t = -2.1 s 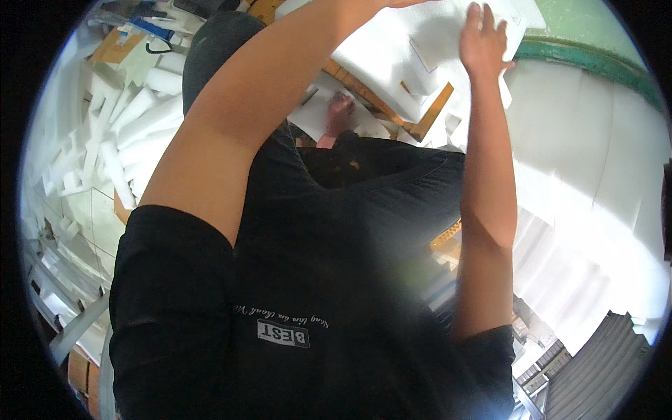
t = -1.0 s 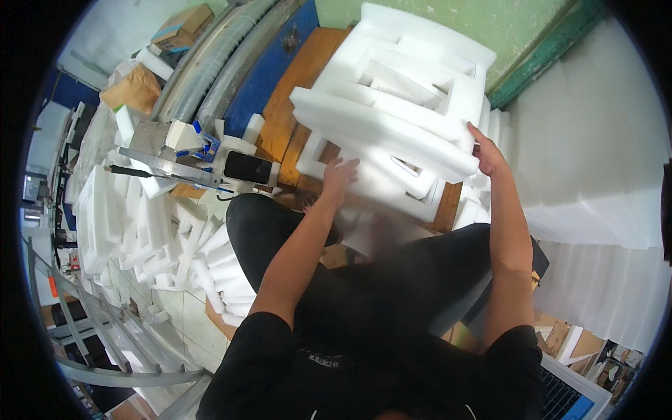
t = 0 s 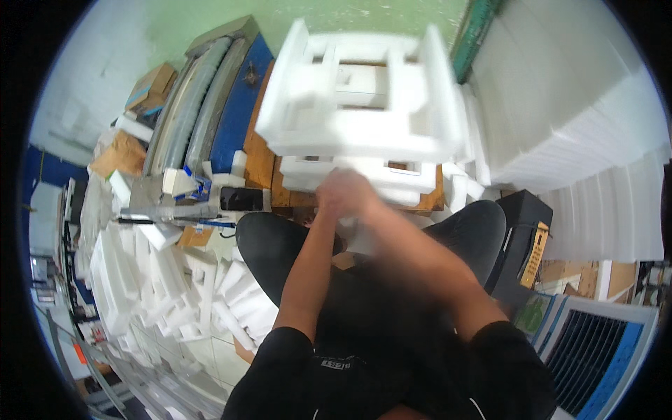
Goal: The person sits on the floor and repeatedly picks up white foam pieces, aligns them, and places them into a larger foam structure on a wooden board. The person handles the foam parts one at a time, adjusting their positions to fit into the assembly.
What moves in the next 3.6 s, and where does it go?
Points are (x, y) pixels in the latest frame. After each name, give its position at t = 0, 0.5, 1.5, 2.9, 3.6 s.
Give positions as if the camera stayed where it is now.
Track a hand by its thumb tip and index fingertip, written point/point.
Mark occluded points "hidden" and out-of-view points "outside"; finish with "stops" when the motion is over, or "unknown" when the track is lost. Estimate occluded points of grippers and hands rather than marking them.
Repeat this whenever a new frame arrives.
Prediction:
large white foam assembly with raised sides: (359, 97) (352, 107) (363, 121) (380, 129) (380, 129)
flat white foam frame with cutouts: (355, 172) (369, 176) (380, 190) hidden hidden
left hand: (329, 175)/(336, 179) (283, 172)/(289, 172) (283, 204)/(289, 204) (253, 253)/(236, 242) (283, 285)/(287, 296)
right hand: (332, 179)/(342, 173) (425, 175)/(439, 178) (459, 162)/(455, 162) (497, 180)/(502, 182) (491, 183)/(500, 182)

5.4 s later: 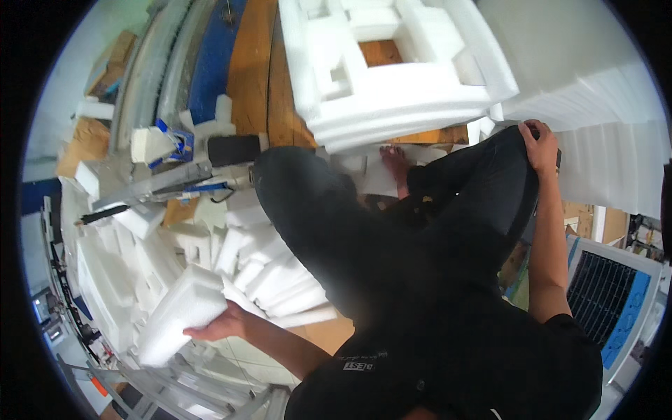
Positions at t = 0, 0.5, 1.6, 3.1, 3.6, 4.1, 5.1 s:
long white foam strip: (187, 313) outside (180, 36) (128, 69) (138, 9) (119, 67) (149, 13)
long white foam strip: (168, 310) outside hidden hidden hidden hidden hidden
left hand: (183, 327)/(175, 304) outside/(339, 3) (204, 37)/(219, 25) (239, 38)/(257, 26) (227, 35)/(244, 25) (222, 40)/(233, 29) (243, 17)/(249, 9)
right hand: (523, 123)/(527, 122) (519, 128)/(525, 123) (219, 21)/(184, 16) (107, 61)/(109, 47) (140, 39)/(152, 18) (117, 67)/(123, 50) (146, 2)/(155, 8)

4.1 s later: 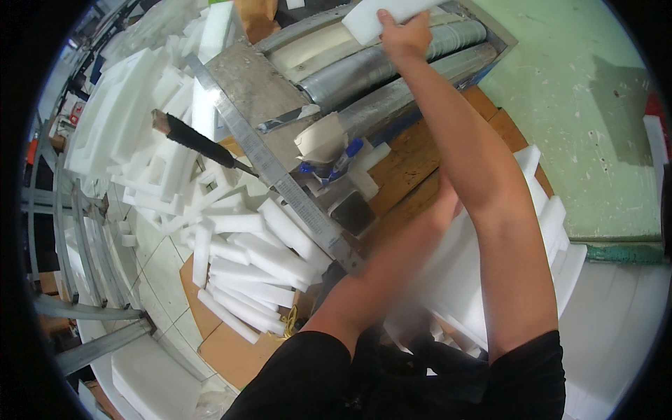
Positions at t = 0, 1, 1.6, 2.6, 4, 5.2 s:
long white foam strip: (388, 10) (509, 76) (415, 19) (548, 200) (507, 19) (520, 315)
left hand: (465, 147)/(476, 145) (496, 159)/(503, 158) (495, 157)/(502, 160) (455, 119)/(479, 111) (475, 161)/(475, 153) (469, 246)/(467, 225)
right hand: (389, 8)/(410, 5) (534, 81)/(509, 73) (427, 14)/(435, 12) (579, 265)/(565, 245) (491, 43)/(466, 25) (520, 365)/(537, 347)

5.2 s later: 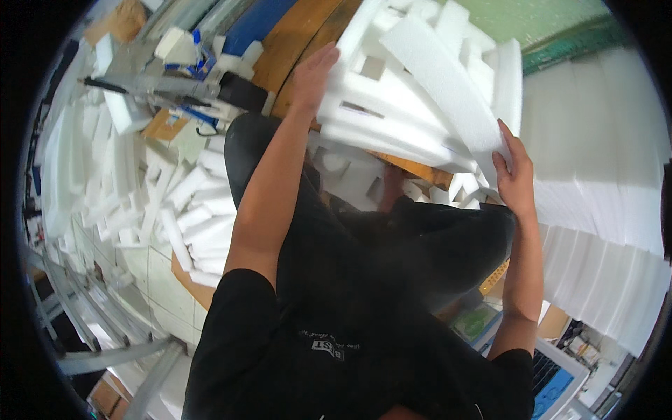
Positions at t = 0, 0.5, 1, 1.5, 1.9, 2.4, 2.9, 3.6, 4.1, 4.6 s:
long white foam strip: (452, 92) (409, 102) (407, 102) (405, 103) (413, 104) (415, 107) (440, 111) (448, 134) (452, 134) (448, 123)
left hand: (338, 51)/(336, 44) (339, 50)/(344, 53) (340, 50)/(343, 61) (345, 51)/(340, 61) (374, 64)/(345, 51) (364, 60)/(336, 41) (477, 146)/(501, 154) (470, 130)/(491, 136) (467, 131)/(487, 135) (480, 143)/(493, 130)
right hand: (499, 154)/(501, 121) (487, 150)/(472, 117) (488, 140)/(471, 109) (485, 135)/(466, 106) (481, 135)/(463, 107) (482, 132)/(468, 108) (506, 121)/(509, 107) (501, 118)/(507, 103) (503, 120)/(509, 105) (512, 151)/(513, 140)

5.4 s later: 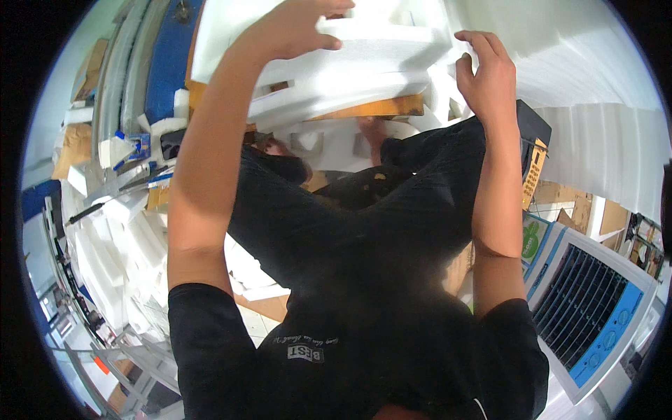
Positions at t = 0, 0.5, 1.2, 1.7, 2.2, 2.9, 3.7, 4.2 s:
long white foam strip: (346, 50) (334, 49) (339, 61) (294, 68) (302, 74) (302, 70) (269, 55) (276, 54)
left hand: (344, 38)/(350, 8) (314, 49)/(313, 26) (318, 49)/(318, 27) (222, 39)/(179, 40) (229, 49)/(205, 57) (230, 48)/(202, 57) (232, 53)/(214, 55) (234, 51)/(219, 55)
right hand: (448, 53)/(448, 36) (401, 43)/(402, 25) (375, 43)/(376, 25) (342, 42)/(347, 14) (339, 46)/(351, 16) (302, 26)/outside (270, 35)/(279, 8) unknown

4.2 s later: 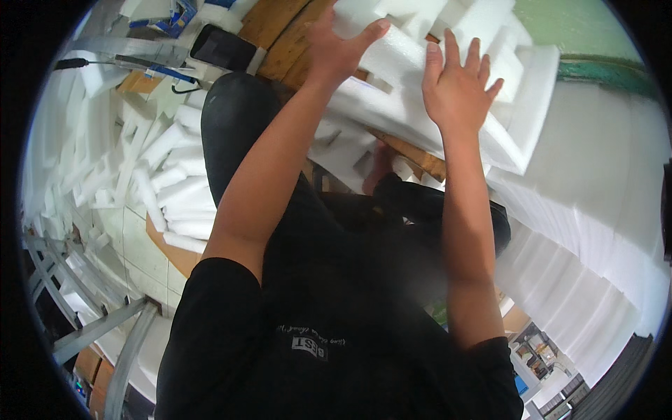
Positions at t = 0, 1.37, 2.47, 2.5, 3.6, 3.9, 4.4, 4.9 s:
long white foam strip: (412, 65) (431, 91) (445, 98) (445, 98) (428, 90) (420, 103) (427, 101) (426, 74)
left hand: (386, 23)/(357, 6) (364, 17)/(336, 9) (345, 12)/outside (345, 13)/(336, 2) (387, 13)/outside (482, 78)/(486, 37) (471, 79)/(467, 46) (385, 20)/outside

